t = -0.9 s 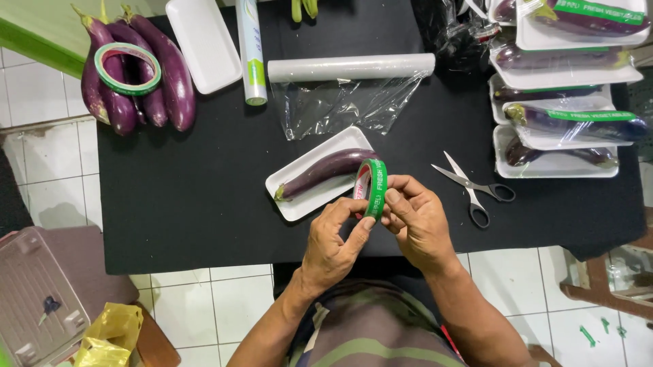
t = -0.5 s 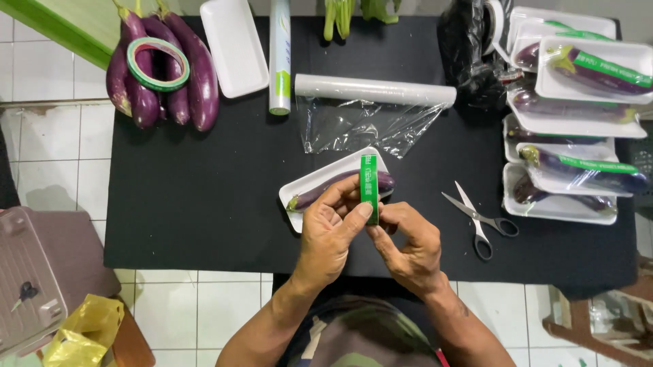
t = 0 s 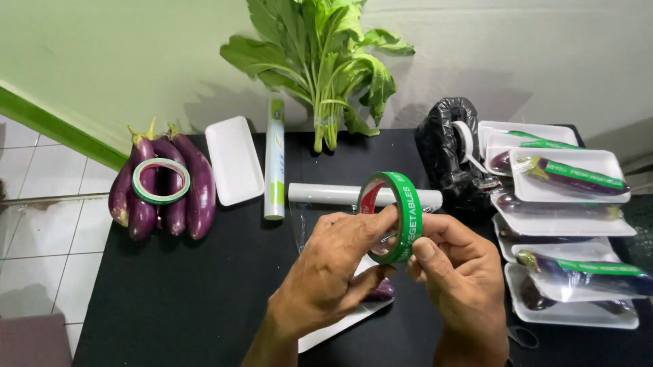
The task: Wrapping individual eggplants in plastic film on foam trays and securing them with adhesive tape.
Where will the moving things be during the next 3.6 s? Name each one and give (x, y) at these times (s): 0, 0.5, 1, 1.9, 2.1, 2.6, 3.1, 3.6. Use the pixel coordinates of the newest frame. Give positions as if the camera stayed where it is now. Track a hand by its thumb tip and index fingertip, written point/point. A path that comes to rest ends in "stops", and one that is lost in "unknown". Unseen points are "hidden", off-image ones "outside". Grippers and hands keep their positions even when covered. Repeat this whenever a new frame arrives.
green printed tape roll: (390, 218) (371, 191) (378, 199) (393, 197) (396, 193) (407, 193) (405, 188) (398, 195)
left hand: (388, 270)/(399, 213) (376, 222)/(364, 178) (400, 249)/(384, 204) (385, 237)/(395, 219) (392, 222)/(396, 218) (388, 219)/(404, 221) (365, 237)/(403, 216) (388, 234)/(400, 207)
right hand: (420, 243)/(403, 225) (384, 220)/(381, 190) (403, 206)/(404, 186) (411, 210)/(424, 182) (415, 205)/(428, 175) (444, 193)/(448, 176) (434, 192)/(445, 174) (415, 202)/(430, 178)

